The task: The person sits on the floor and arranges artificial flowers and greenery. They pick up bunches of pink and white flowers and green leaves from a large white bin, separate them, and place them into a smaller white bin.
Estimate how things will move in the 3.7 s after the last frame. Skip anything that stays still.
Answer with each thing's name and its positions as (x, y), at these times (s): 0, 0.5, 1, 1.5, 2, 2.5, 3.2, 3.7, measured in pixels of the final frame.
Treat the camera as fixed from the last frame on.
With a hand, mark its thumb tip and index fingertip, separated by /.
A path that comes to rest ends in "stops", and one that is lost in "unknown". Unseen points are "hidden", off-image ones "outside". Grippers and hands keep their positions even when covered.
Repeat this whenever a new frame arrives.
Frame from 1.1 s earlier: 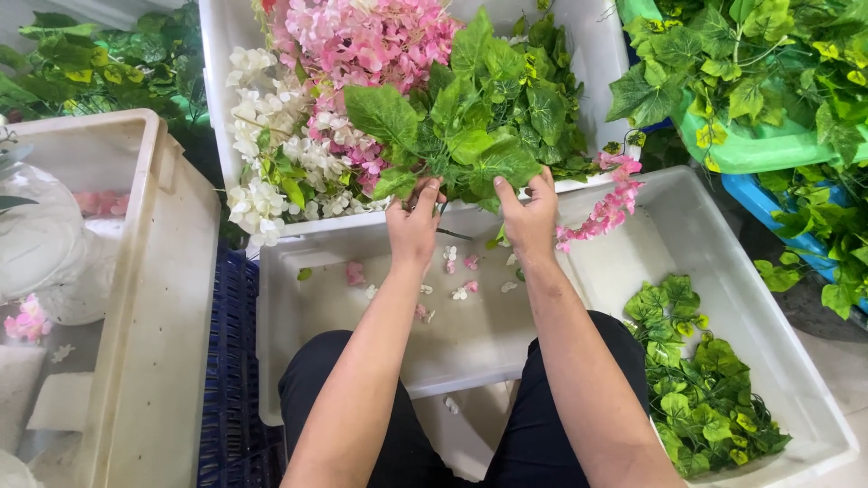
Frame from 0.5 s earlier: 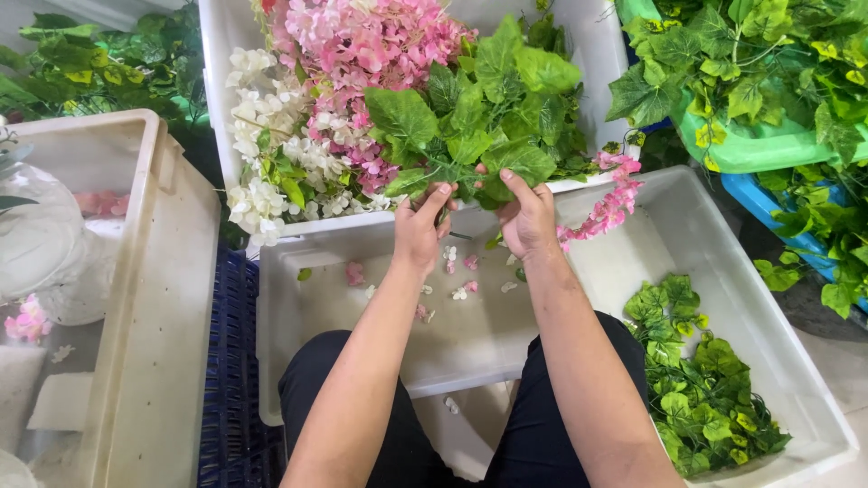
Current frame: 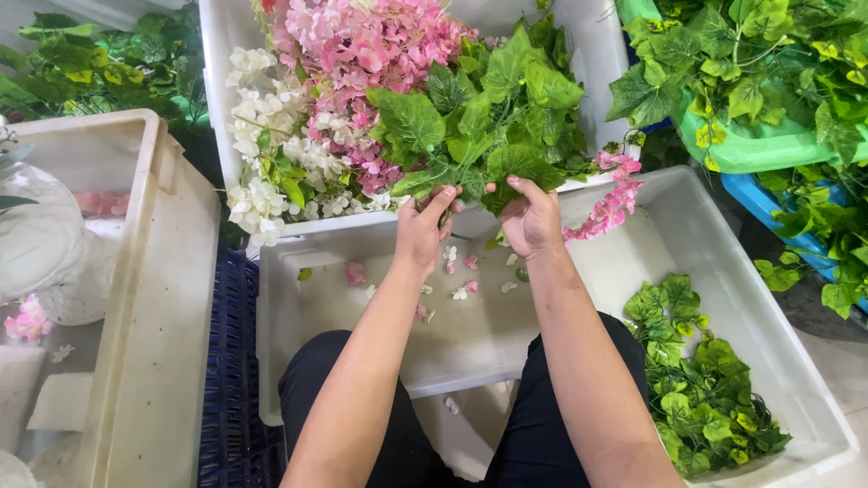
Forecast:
sprig of large green artificial leaves: (476, 130) (478, 128) (475, 126) (638, 183) outside (774, 370) (714, 355) (735, 352)
left hand: (452, 189)/(458, 189) (456, 190)/(460, 188) (455, 191)/(461, 189) (558, 243)/(563, 255) (783, 344)/(781, 350) (727, 378)/(722, 380) (688, 366)/(668, 337) (725, 349)/(707, 317)
right hand: (505, 183)/(516, 175) (504, 179)/(511, 176) (515, 180)/(536, 140) (589, 236)/(600, 196) (849, 334)/outside (762, 371)/(782, 362) (687, 372)/(713, 372) (730, 358)/(757, 359)

